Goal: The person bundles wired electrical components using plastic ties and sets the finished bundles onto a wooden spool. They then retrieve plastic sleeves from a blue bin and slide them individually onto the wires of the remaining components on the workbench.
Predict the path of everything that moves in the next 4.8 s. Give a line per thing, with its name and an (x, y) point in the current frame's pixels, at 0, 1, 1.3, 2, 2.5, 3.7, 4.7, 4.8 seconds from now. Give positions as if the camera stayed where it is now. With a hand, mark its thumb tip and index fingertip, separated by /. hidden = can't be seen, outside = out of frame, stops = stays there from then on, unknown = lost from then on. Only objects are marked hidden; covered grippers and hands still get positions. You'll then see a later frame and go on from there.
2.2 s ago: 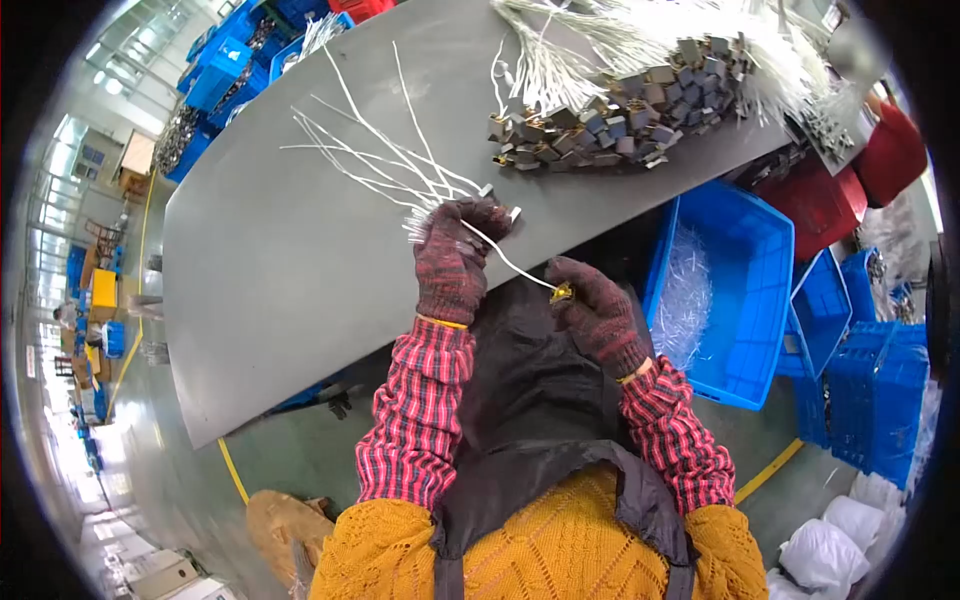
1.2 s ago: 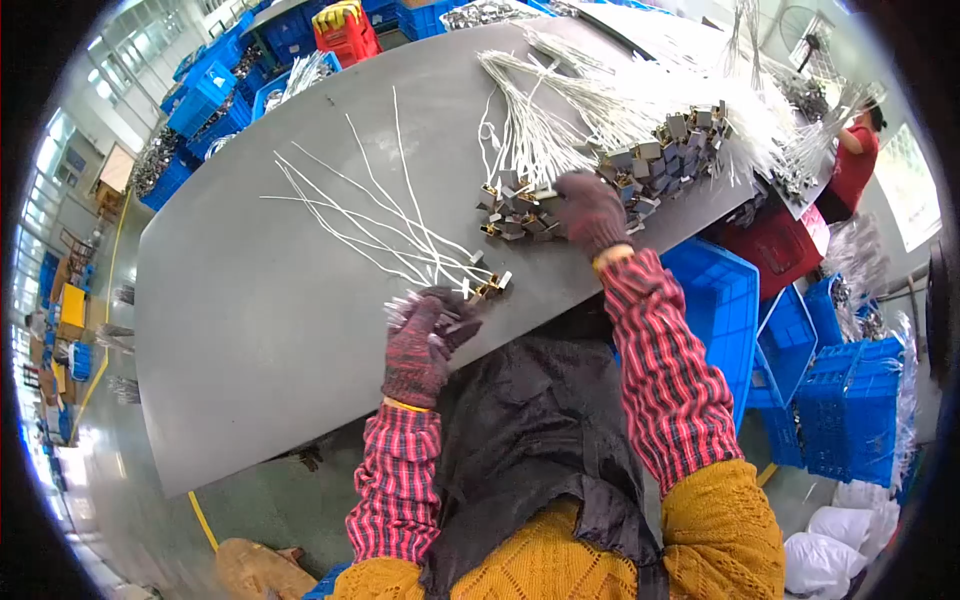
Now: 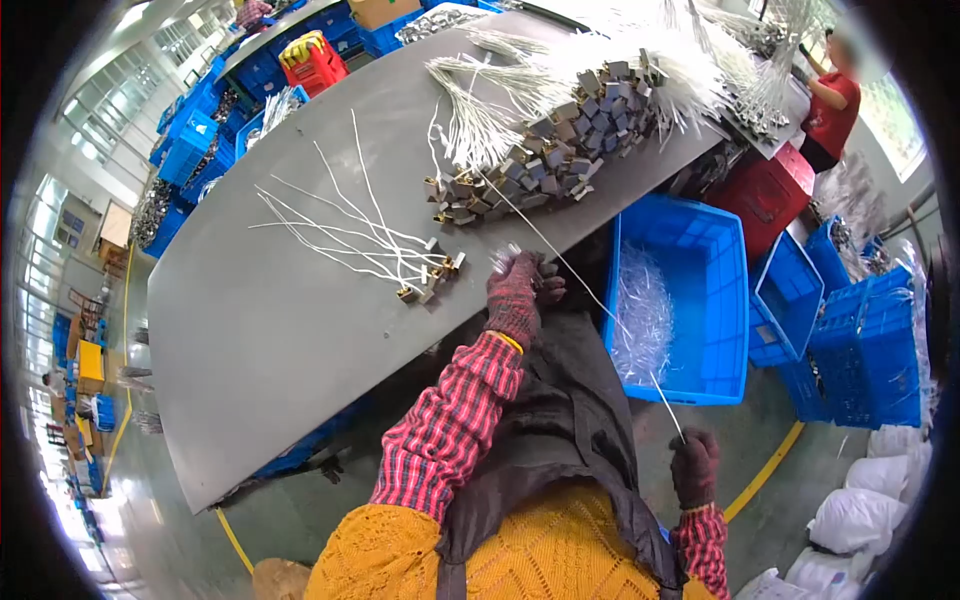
bunch of clear plastic sleeves: (506, 259) (442, 261) (418, 268) (437, 267) (356, 268) (421, 253) hidden hidden
white wire with metal component: (593, 297) (597, 345) (583, 362) (411, 221) hidden hidden hidden hidden
white wire with metal component: hidden hidden hidden hidden hidden (588, 357) (369, 225) hidden
left hand: (531, 254)/(539, 258) (460, 251)/(471, 249) (439, 252)/(450, 247) (472, 276)/(483, 280) (367, 259)/(380, 258) (441, 239)/(454, 236) (427, 276)/(437, 279) (396, 270)/(403, 278)
right hand: (678, 441)/(681, 439) (683, 491)/(682, 498) (676, 485)/(675, 491) (502, 328)/(502, 291) (433, 193)/(442, 165) (696, 483)/(698, 476) (438, 302)/(443, 266) (448, 247)/(445, 216)

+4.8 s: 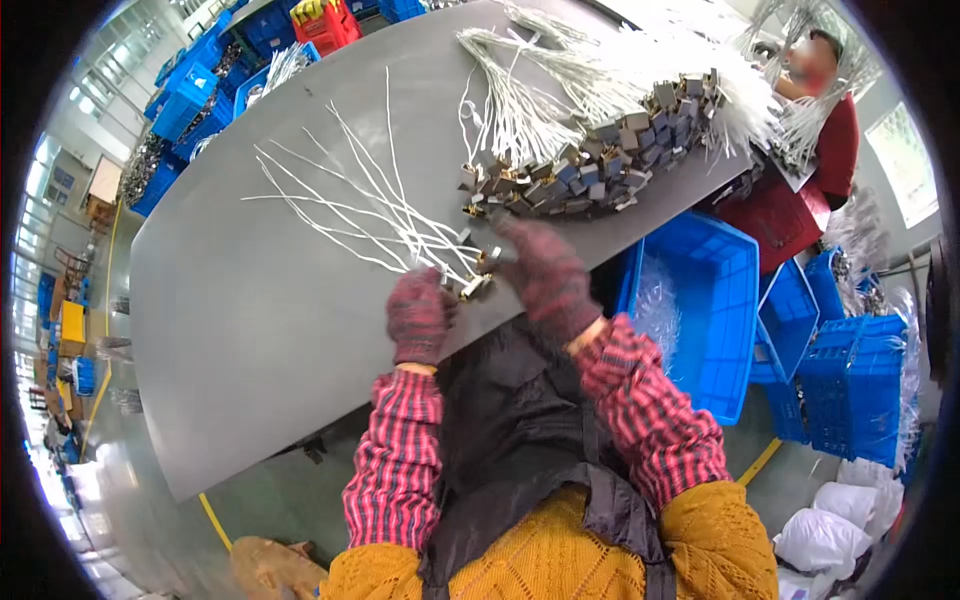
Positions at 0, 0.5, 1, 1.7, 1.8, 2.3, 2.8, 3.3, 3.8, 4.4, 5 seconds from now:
bunch of clear plastic sleeves: hidden (449, 289) (584, 279) (505, 273) (508, 288) (450, 313) (437, 303) (422, 293) (555, 295) (499, 267) (465, 293)
white wire with metal component: hidden (568, 149) (623, 335) (611, 386) (586, 355) (421, 247) hidden hidden hidden hidden hidden
white wire with metal component: hidden hidden hidden hidden hidden hidden hidden (539, 123) (583, 272) (614, 391) (508, 234)
left hand: (433, 272)/(438, 281) (480, 279)/(492, 275) (607, 274)/(614, 278) (529, 265)/(539, 263) (535, 274)/(550, 276) (480, 293)/(500, 290) (419, 265)/(430, 275) (448, 290)/(467, 283) (588, 296)/(594, 293) (526, 257)/(536, 255) (568, 323)/(584, 324)
right hand: (506, 258)/(507, 220) (574, 215)/(582, 193) (668, 481)/(674, 478) (690, 505)/(691, 499) (683, 480)/(684, 471) (534, 336)/(546, 296) (485, 263)/(490, 227) (574, 181)/(575, 175) (602, 408)/(611, 389) (697, 503)/(700, 494) (597, 372)/(607, 335)

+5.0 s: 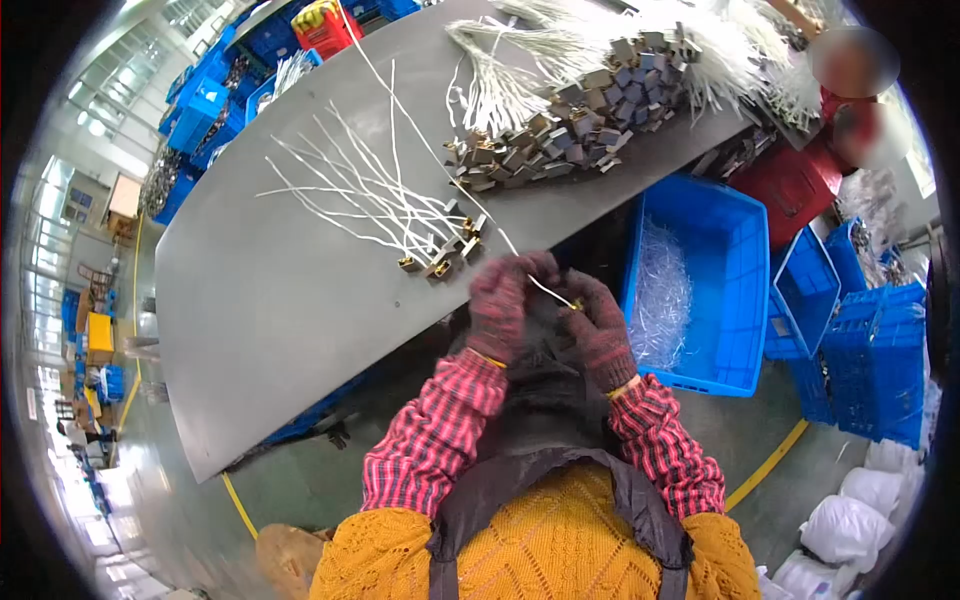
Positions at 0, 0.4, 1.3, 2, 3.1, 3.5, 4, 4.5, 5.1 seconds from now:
bunch of clear plastic sleeves: (434, 247) (417, 264) (378, 245) (486, 212) hidden hidden (382, 240) (518, 241) (444, 223)
white wire with metal component: (462, 189) (403, 179) hidden hidden hidden hidden hidden hidden hidden
white wire with metal component: hidden hidden (453, 89) (499, 191) (493, 185) (402, 180) hidden hidden hidden
white wire with metal component: hidden hidden hidden hidden hidden hidden (499, 89) (577, 287) (611, 336)
left hand: (521, 262)/(542, 266) (448, 254)/(464, 253) (405, 234)/(422, 233) (512, 202)/(522, 205) (579, 285)/(591, 284) (490, 244)/(503, 248) (399, 229)/(419, 226) (541, 231)/(554, 233) (456, 208)/(476, 205)
right hand: (565, 316)/(572, 280) (471, 285)/(481, 247) (445, 163)/(461, 126) (599, 401)/(601, 384) (601, 353)/(596, 329) (504, 290)/(517, 249) (517, 129)/(519, 122) (660, 405)/(663, 390) (708, 478)/(710, 466)

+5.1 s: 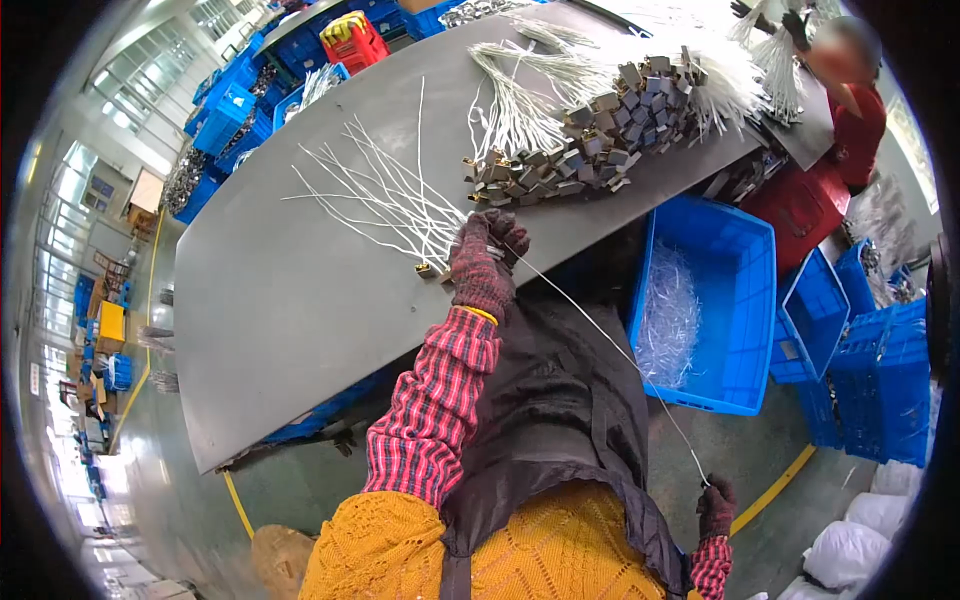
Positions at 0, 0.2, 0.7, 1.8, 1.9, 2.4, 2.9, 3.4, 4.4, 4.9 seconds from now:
bunch of clear plastic sleeves: (461, 229) (463, 230) hidden (467, 245) (478, 250) (577, 250) (491, 224) (472, 230) (436, 242) (593, 263)
white wire with metal component: (615, 345) (618, 350) (497, 191) (371, 221) (371, 221) (371, 221) (371, 221) (371, 221) hidden hidden
white wire with metal component: hidden hidden hidden (544, 116) (542, 117) (607, 240) (630, 337) (547, 250) hidden hidden
white wire with metal component: hidden hidden hidden hidden hidden hidden hidden hidden (566, 147) (618, 284)
left hand: (472, 216)/(490, 214) (480, 215)/(496, 215) (553, 271)/(570, 276) (480, 236)/(500, 232) (488, 236)/(505, 231) (602, 249)/(609, 251) (512, 211)/(525, 209) (559, 251)/(577, 258) (445, 224)/(457, 220) (617, 259)/(625, 265)
right hand: (710, 489)/(712, 478) (709, 491)/(711, 480) (581, 318)/(590, 283) (572, 168)/(560, 153) (575, 164)/(567, 155) (642, 390)/(642, 384) (714, 492)/(713, 482) (666, 421)/(657, 416) (573, 201)/(577, 190) (686, 445)/(689, 437)

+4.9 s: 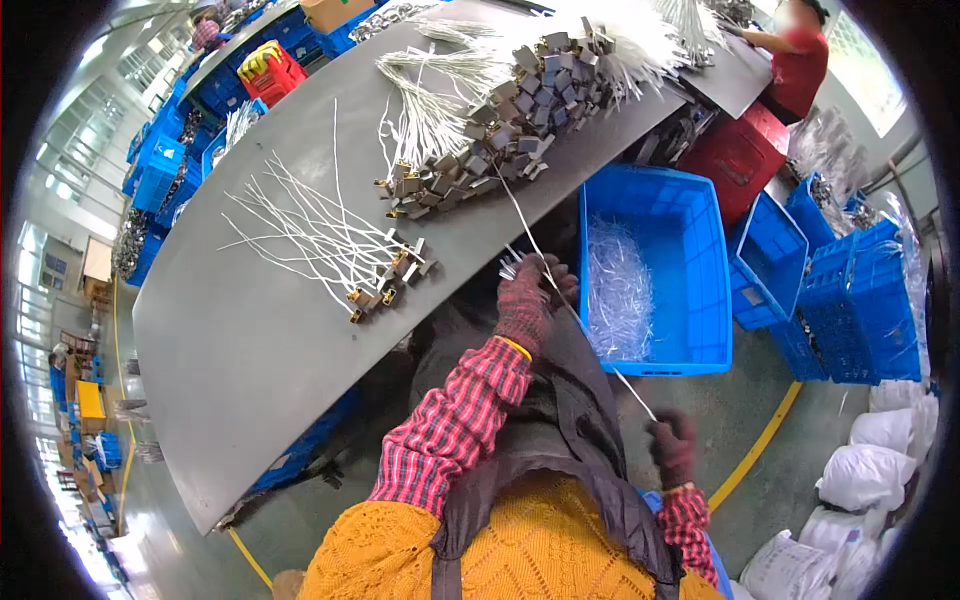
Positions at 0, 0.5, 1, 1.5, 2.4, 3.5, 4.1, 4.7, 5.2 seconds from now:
bunch of clear plastic sleeves: (513, 265) (419, 246) hidden hidden (438, 266) hidden hidden (376, 298) (486, 266)
white wire with metal component: (550, 277) (578, 338) (457, 249) hidden hidden hidden hidden hidden hidden
white wire with metal component: hidden hidden hidden hidden (485, 273) (414, 235) hidden hidden hidden
white wire with metal component: hidden hidden hidden hidden hidden hidden hidden (431, 174) (499, 268)
left hand: (537, 257)/(549, 260) (440, 230)/(453, 225) (484, 276)/(504, 277) (347, 268)/(354, 274) (456, 245)/(472, 242) (457, 285)/(474, 287) (338, 273)/(348, 279) (370, 281)/(389, 273) (489, 254)/(506, 253)
right hand: (653, 427)/(655, 418) (689, 472)/(694, 463) (601, 367)/(603, 344) (388, 226)/(387, 196) (629, 416)/(632, 407) (513, 334)/(517, 297) (389, 256)/(384, 226) (450, 227)/(461, 216) (597, 389)/(601, 382)

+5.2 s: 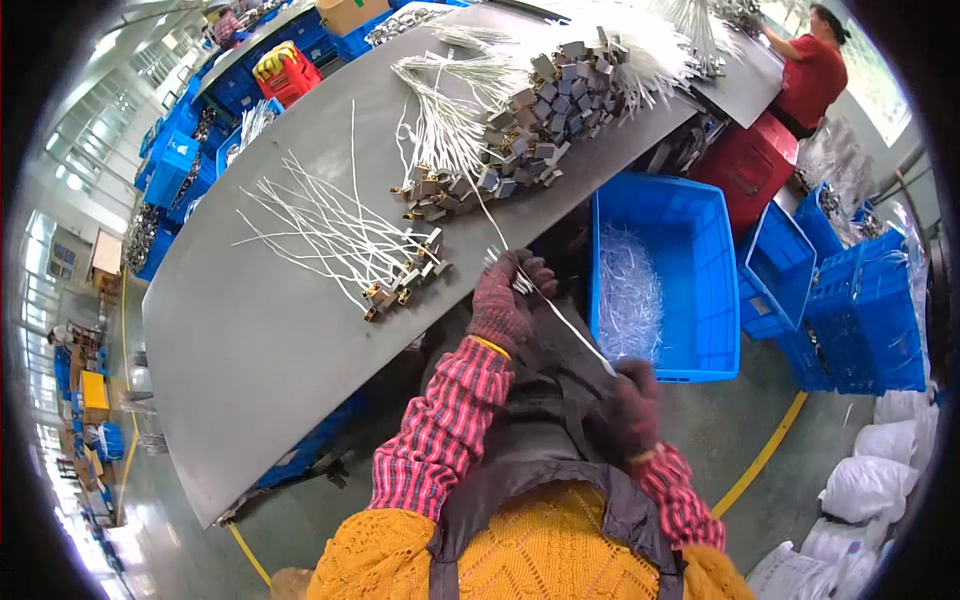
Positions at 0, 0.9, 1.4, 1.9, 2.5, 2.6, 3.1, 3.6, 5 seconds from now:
bunch of clear plastic sleeves: (504, 265) (429, 244) (457, 258) (400, 270) (342, 283) (361, 280) (474, 253) (413, 245) (408, 271)
white wire with metal component: (518, 267) (587, 338) (539, 304) (368, 210) hidden hidden hidden hidden hidden
white wire with metal component: hidden hidden hidden hidden (445, 149) (448, 164) (541, 358) (584, 351) hidden
left hand: (507, 254)/(524, 254) (415, 224)/(438, 215) (464, 243)/(488, 242) (454, 267)/(468, 268) (336, 278)/(352, 272) (367, 270)/(384, 266) (484, 247)/(497, 249) (432, 235)/(446, 231) (426, 263)/(439, 262)
right hand: (609, 387)/(614, 380) (722, 456)/(719, 456) (679, 439)/(676, 435) (471, 292)/(480, 250) (475, 198)/(479, 176) (469, 208)/(477, 188) (674, 441)/(671, 439) (702, 473)/(702, 467) (497, 249)/(501, 237)

